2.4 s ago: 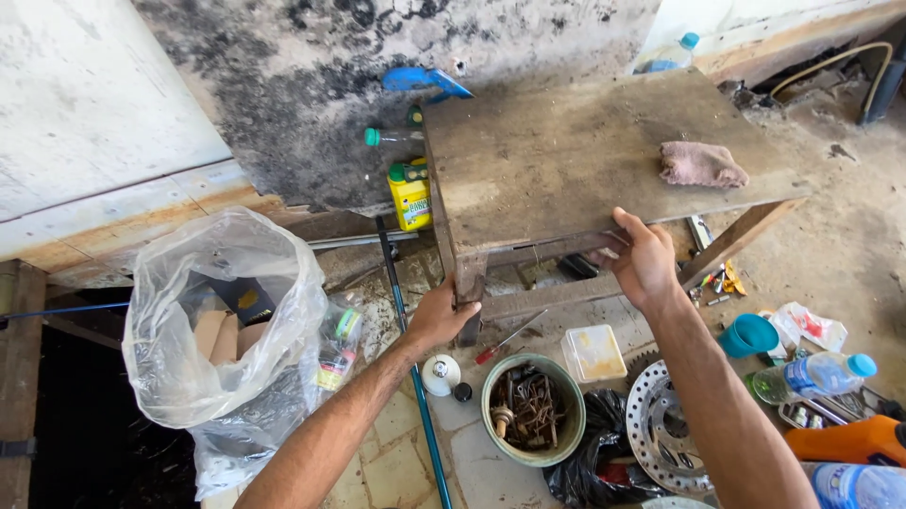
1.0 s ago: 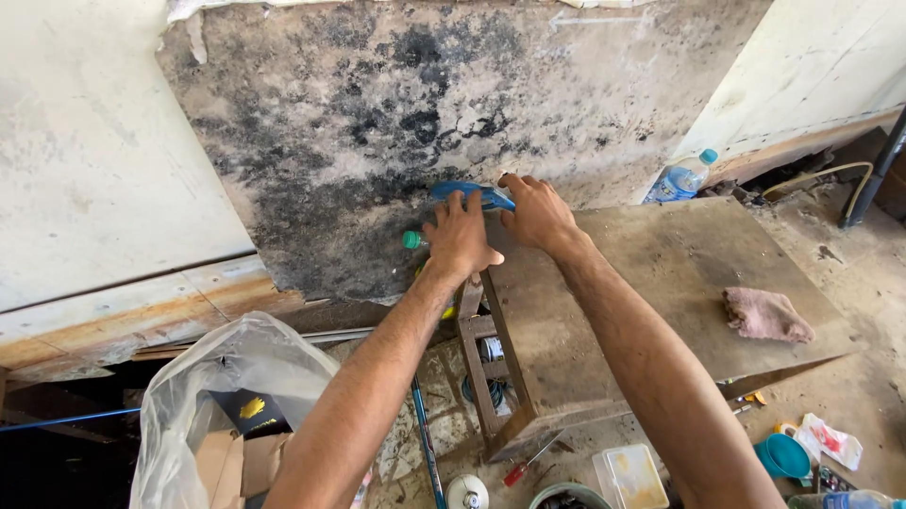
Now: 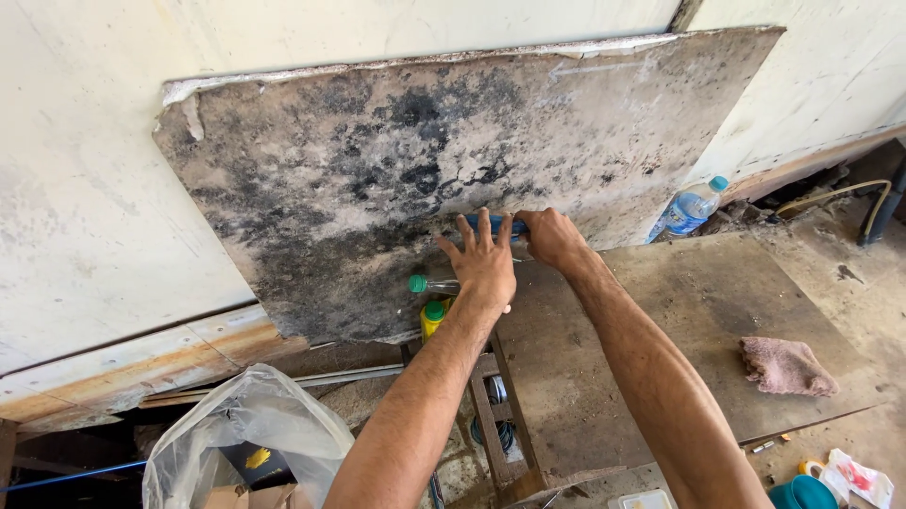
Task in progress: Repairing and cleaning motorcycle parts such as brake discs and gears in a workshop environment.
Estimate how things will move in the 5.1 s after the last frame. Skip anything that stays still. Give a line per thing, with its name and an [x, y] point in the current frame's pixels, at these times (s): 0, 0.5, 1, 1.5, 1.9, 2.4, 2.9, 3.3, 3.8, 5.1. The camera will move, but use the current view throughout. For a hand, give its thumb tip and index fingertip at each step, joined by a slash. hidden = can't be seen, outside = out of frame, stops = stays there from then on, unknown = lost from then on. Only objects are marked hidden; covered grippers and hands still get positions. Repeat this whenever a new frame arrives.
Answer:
hacksaw with blue handle: [512, 226] [566, 223] [638, 227] [801, 231] outside outside outside outside outside outside
left hand: [502, 300]/[505, 216] [506, 282]/[548, 216] [530, 295]/[596, 237] [640, 330]/[705, 266] [792, 366]/[759, 334] outside/[870, 477] outside outside outside outside
right hand: [527, 241]/[519, 219] [579, 229]/[562, 215] [626, 238]/[617, 226] [726, 271]/[723, 249] [811, 345]/[820, 324] outside outside outside outside outside

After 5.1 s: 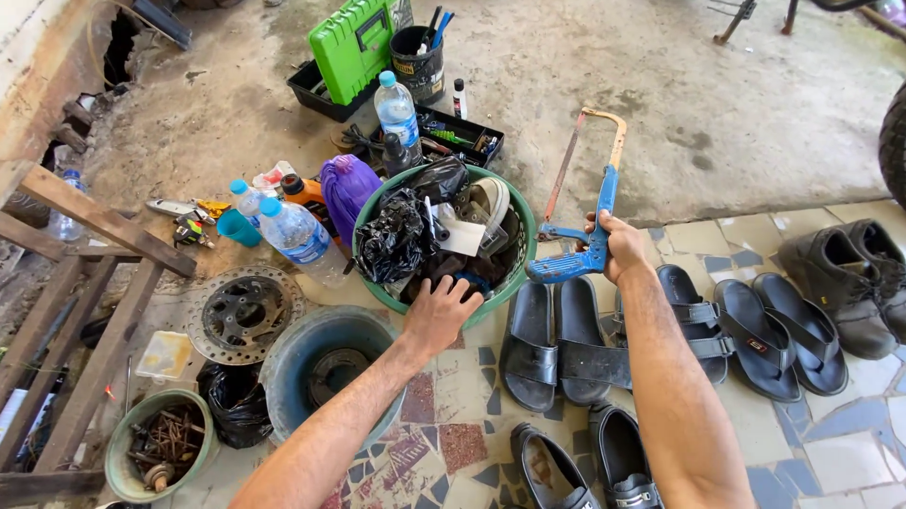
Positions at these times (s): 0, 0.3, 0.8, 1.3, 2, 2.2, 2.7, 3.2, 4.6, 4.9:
hacksaw with blue handle: [597, 202] [604, 222] [575, 245] [569, 246] [565, 243] [570, 244] [556, 278] [556, 278] hidden hidden
left hand: [456, 309]/[473, 299] [476, 286]/[490, 269] [524, 270]/[518, 267] [532, 270]/[529, 264] [528, 277]/[530, 262] [528, 284]/[532, 259] [487, 278]/[485, 248] [357, 300]/[351, 275] outside outside
right hand: [605, 209]/[589, 217] [604, 227]/[591, 233] [573, 254]/[563, 259] [564, 261]/[556, 266] [562, 254]/[575, 244] [576, 214]/[589, 205] [488, 171]/[484, 139] [362, 230]/[342, 193] outside outside

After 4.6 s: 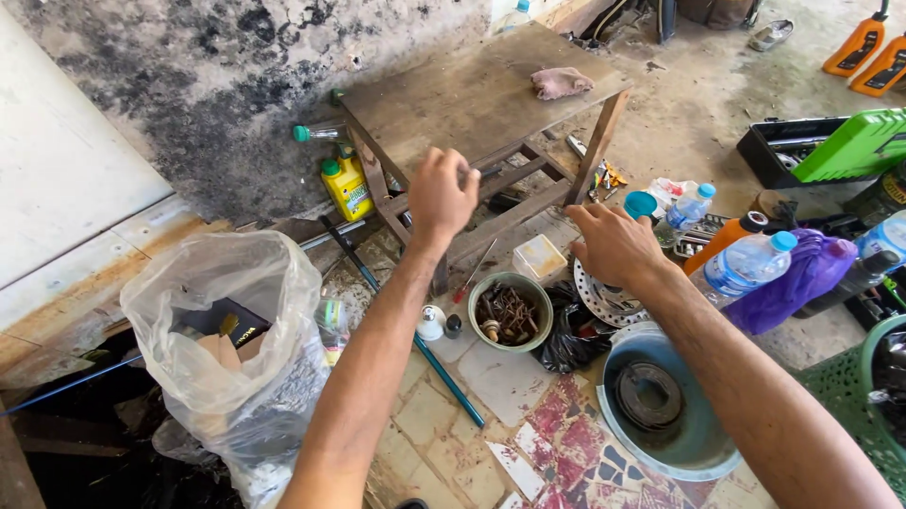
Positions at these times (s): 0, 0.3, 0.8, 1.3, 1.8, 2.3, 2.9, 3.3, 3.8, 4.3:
left hand: [477, 173]/[465, 174] [400, 157]/[379, 156] [391, 157]/[386, 162] [345, 133]/[337, 134] [301, 138]/[290, 119] [331, 158]/[313, 150] [341, 145]/[333, 147] [337, 133]/[332, 135] [338, 137]/[334, 134] [334, 124]/[331, 119]
right hand: [574, 249]/[571, 209] [500, 231]/[496, 191] [419, 187]/[410, 155] [368, 154]/[360, 125] [317, 102]/[314, 76] [318, 88]/[326, 71] [335, 99]/[332, 82] [343, 98]/[344, 74] [344, 100]/[353, 80] [350, 94]/[346, 72]

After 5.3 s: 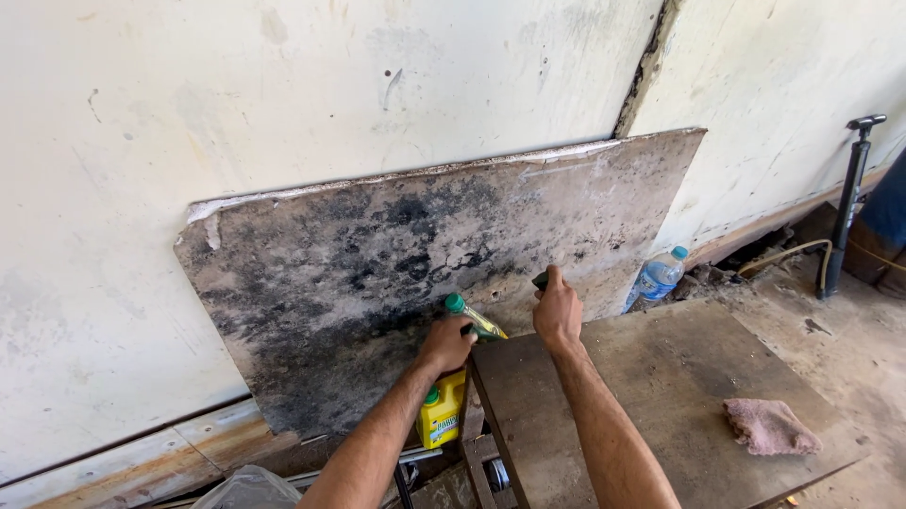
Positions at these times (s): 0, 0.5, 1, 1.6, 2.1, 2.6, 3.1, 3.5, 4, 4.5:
green-handled hedge shears: [507, 322] [503, 330] [525, 321] [530, 323] [549, 359] [604, 393] [617, 468] outside outside outside
left hand: [474, 337]/[477, 328] [475, 323]/[470, 309] [480, 306]/[474, 296] [495, 310]/[483, 318] [508, 351]/[497, 352] [505, 416]/[495, 413] outside outside outside outside
right hand: [549, 297]/[551, 268] [539, 292]/[539, 261] [544, 267]/[546, 239] [546, 268]/[543, 234] [564, 326]/[564, 287] [610, 368]/[631, 364] [602, 457]/[573, 448] outside outside outside

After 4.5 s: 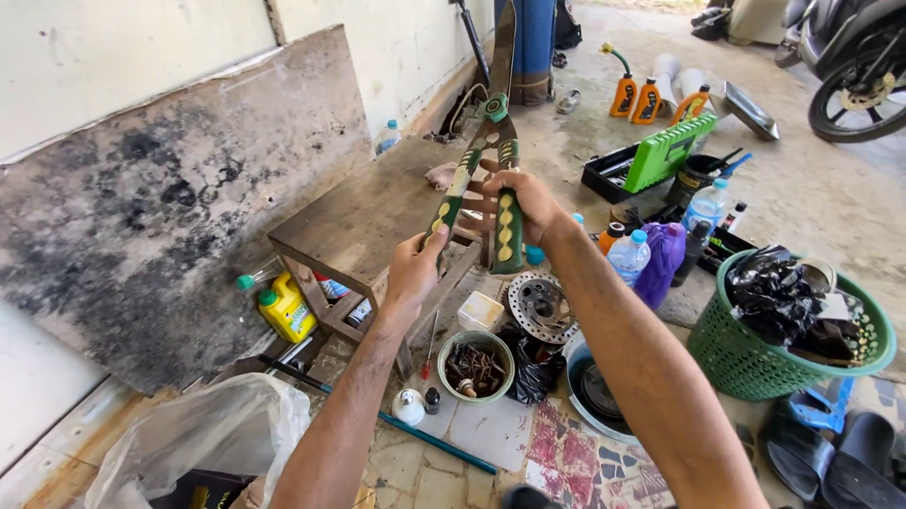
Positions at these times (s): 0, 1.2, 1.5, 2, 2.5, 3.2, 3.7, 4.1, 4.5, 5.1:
green-handled hedge shears: [494, 134] [796, 174] outside outside [849, 352] [817, 363] [818, 366] [824, 401] stops
left hand: [442, 227]/[445, 252] [801, 255]/[777, 277] outside/[887, 315] outside [865, 391]/[833, 380] [822, 393]/[792, 377] [807, 400]/[777, 381] [811, 408]/[795, 399] [773, 381]/[760, 374] [677, 274]/[664, 268]
right hand: [488, 189]/[466, 161] [846, 237]/[849, 226] outside outside [891, 382]/[895, 381] [851, 382]/[854, 381] [838, 389]/[844, 389] [879, 381]/[881, 368] outside [760, 313]/[746, 295]

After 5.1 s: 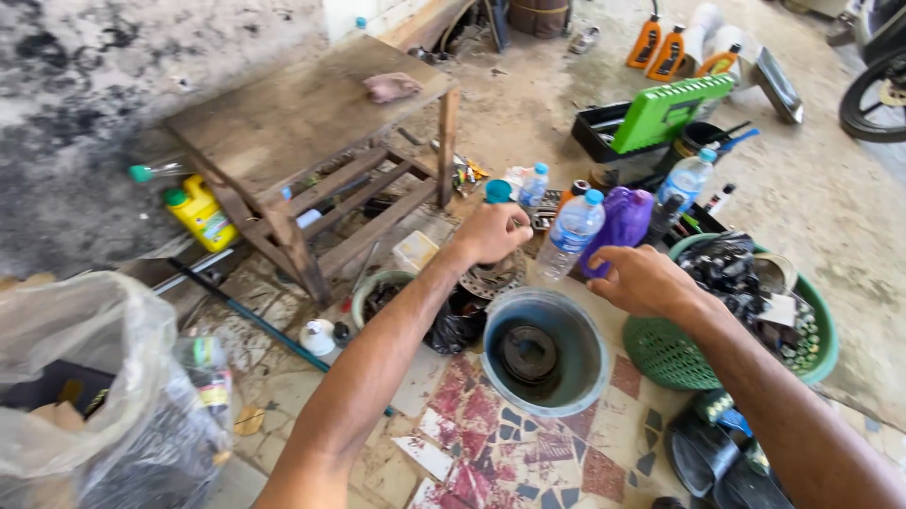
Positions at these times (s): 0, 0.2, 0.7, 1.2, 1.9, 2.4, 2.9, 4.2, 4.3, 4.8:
small wooden bench: [311, 120] [311, 120] [311, 120] [311, 120] [337, 95] [344, 87] stops
left hand: [529, 233]/[524, 224] [444, 177]/[441, 173] [285, 141]/[265, 139] [273, 147]/[243, 162] [287, 152]/[275, 175] [286, 147]/[273, 174] [288, 147]/[283, 166] [298, 148]/[294, 164] stops
right hand: [594, 287]/[594, 266] [507, 241]/[507, 222] [342, 165]/[365, 153] [327, 135]/[353, 140] [338, 128]/[341, 139] [344, 129]/[342, 137] [344, 128]/[343, 136] [351, 129]/[353, 134] stops

